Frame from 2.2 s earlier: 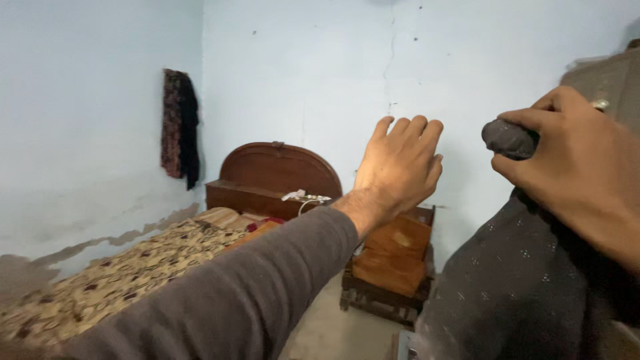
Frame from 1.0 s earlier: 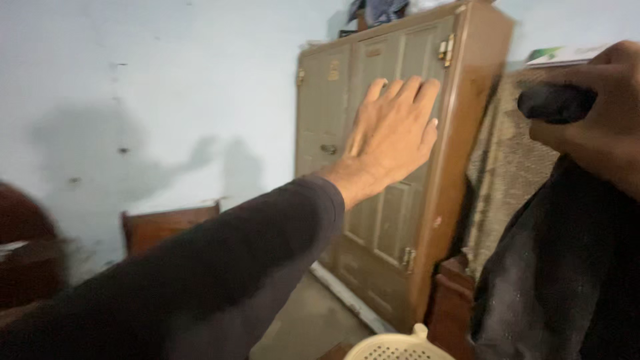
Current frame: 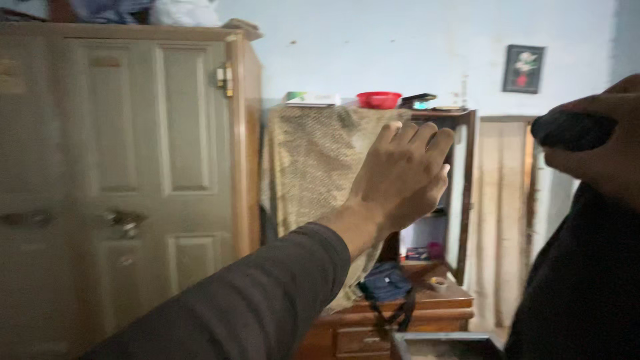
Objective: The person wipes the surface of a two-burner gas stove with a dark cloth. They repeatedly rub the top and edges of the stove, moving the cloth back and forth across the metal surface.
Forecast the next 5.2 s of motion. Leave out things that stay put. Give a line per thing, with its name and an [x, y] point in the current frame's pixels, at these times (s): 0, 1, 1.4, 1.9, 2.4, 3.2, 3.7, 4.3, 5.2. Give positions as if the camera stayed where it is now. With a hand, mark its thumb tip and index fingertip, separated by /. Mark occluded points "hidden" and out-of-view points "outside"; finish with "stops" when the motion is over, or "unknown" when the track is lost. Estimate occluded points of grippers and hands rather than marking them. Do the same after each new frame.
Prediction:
dark grey cloth: [585, 265] [468, 278] [422, 315] [453, 358] outside outside outside outside outside
left hand: [437, 170]/[440, 140] [418, 185]/[419, 158] [421, 204]/[423, 174] [454, 223]/[456, 192] [504, 349]/[514, 314] outside outside outside outside
right hand: [548, 156]/[552, 123] [479, 167]/[492, 147] [462, 196]/[480, 147] [492, 232]/[524, 193] outside/[561, 335] outside outside outside outside

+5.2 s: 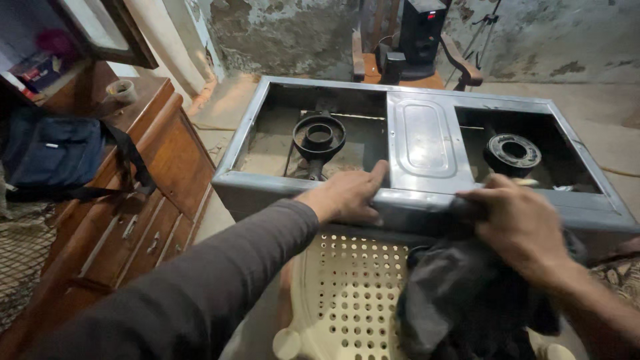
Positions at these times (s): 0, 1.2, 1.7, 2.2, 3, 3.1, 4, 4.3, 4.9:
dark grey cloth: [465, 290] [478, 297] [486, 290] [484, 293] [514, 288] [513, 285] [488, 283] [501, 295] [478, 299]
left hand: [376, 223]/[380, 172] [383, 215]/[386, 189] [378, 223]/[381, 191] [375, 223]/[379, 176] [450, 204]/[455, 189] [455, 195]/[460, 189] [454, 198]/[461, 192] [460, 194]/[465, 191] [518, 237]/[507, 196]
right hand: [478, 221]/[461, 198] [469, 225]/[449, 201] [496, 227]/[471, 206] [489, 226]/[474, 202] [540, 227]/[533, 203] [538, 226]/[529, 206] [500, 229]/[487, 203] [535, 230]/[581, 208] [533, 241]/[565, 250]

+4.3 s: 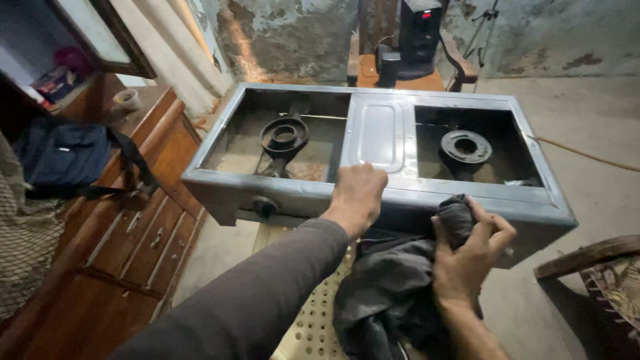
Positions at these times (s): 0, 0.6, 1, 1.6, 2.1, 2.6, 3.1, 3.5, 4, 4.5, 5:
dark grey cloth: [400, 285] [402, 290] [404, 294] [405, 295] [427, 280] [423, 286] [431, 284] [451, 287] [457, 282] [424, 294] [438, 290]
left hand: [375, 191]/[379, 188] [421, 230]/[412, 192] [411, 216]/[409, 198] [409, 208]/[409, 203] [403, 199]/[404, 197] [409, 212]/[406, 203] [417, 208]/[417, 200] [417, 213]/[412, 199] [421, 217]/[416, 205] [414, 212]/[416, 212] [418, 213]/[420, 212]
right hand: [434, 223]/[470, 202] [451, 234]/[482, 242] [456, 239]/[478, 242] [455, 226]/[476, 241] [483, 196]/[514, 193] [473, 213]/[458, 190] [465, 213]/[448, 186] [500, 222]/[488, 195] [526, 233]/[497, 200] [475, 237]/[438, 211] [458, 232]/[433, 210]

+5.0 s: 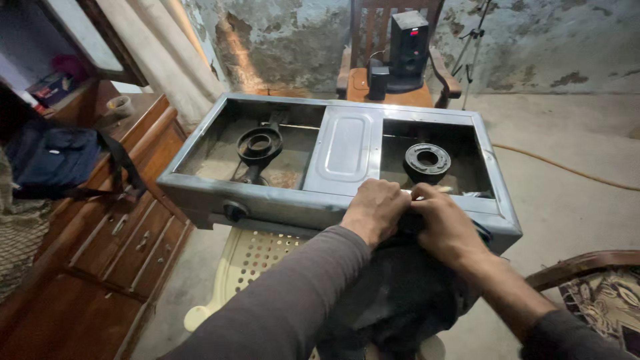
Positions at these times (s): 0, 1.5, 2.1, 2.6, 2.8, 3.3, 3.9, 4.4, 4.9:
dark grey cloth: [405, 285] [370, 256] [359, 244] [355, 237] [353, 234] [358, 237] [345, 233] [354, 240] [348, 235]
left hand: [391, 212]/[393, 212] [284, 183]/[292, 183] [288, 189]/[305, 170] [293, 174]/[303, 169] [295, 169]/[301, 172] [301, 166]/[305, 169] [295, 170]/[303, 171] [293, 180]/[301, 180] [289, 172]/[298, 174]
right hand: [426, 230]/[404, 210] [362, 206]/[355, 188] [341, 193]/[336, 171] [336, 187]/[333, 167] [330, 185]/[331, 167] [338, 186]/[334, 167] [337, 185]/[330, 167] [354, 191]/[351, 171] [341, 195]/[339, 178]

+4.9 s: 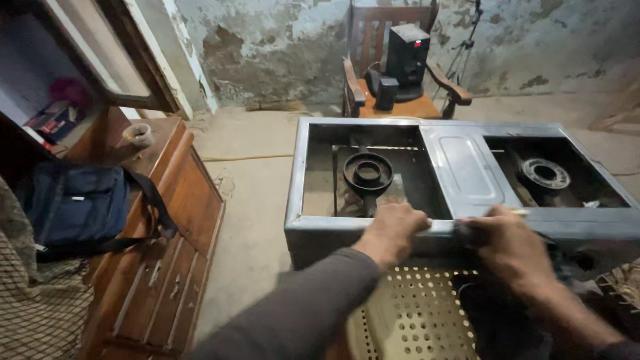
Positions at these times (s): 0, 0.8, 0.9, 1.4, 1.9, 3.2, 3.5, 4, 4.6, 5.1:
dark grey cloth: [505, 295] [483, 291] [481, 291] [473, 284] [464, 287] [455, 268] [448, 278] [464, 314] [454, 321] [462, 326]
left hand: [416, 224]/[425, 224] [384, 224]/[402, 222] [385, 222]/[403, 220] [358, 242]/[389, 216] [352, 233]/[368, 213] [306, 232]/[338, 214] [319, 238]/[346, 215] [386, 268]/[389, 257] [388, 261]/[378, 265] [380, 259]/[377, 258]
right hand: [478, 245]/[469, 224] [460, 247]/[445, 223] [455, 244]/[442, 223] [443, 239]/[441, 221] [408, 243]/[400, 215] [396, 238]/[384, 216] [371, 247]/[359, 218] [432, 275]/[450, 257] [439, 252]/[432, 268] [473, 264]/[463, 286]

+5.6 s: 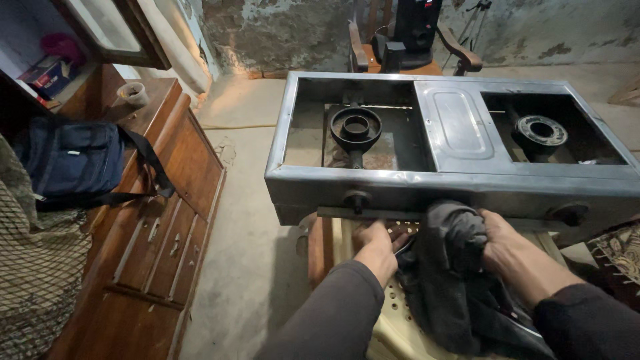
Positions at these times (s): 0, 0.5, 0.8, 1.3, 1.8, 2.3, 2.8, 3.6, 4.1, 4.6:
dark grey cloth: [458, 280] [451, 285] [443, 282] [435, 280] [437, 277] [431, 277] [476, 240] [460, 255] [463, 256] [486, 255]
left hand: [383, 217]/[381, 216] [423, 200]/[419, 169] [433, 202]/[418, 173] [434, 202]/[414, 180] [432, 206]/[413, 182] [433, 198]/[412, 176] [469, 185]/[454, 170] [399, 192]/[414, 172] [398, 195]/[409, 173] [359, 202]/[356, 175]
right hand: [473, 209]/[457, 218] [446, 211]/[433, 219] [441, 210]/[429, 218] [439, 211]/[427, 217] [442, 213]/[430, 217] [456, 215]/[450, 221] [508, 163]/[526, 161] [442, 204]/[421, 171] [459, 203]/[450, 176] [508, 201]/[505, 177]

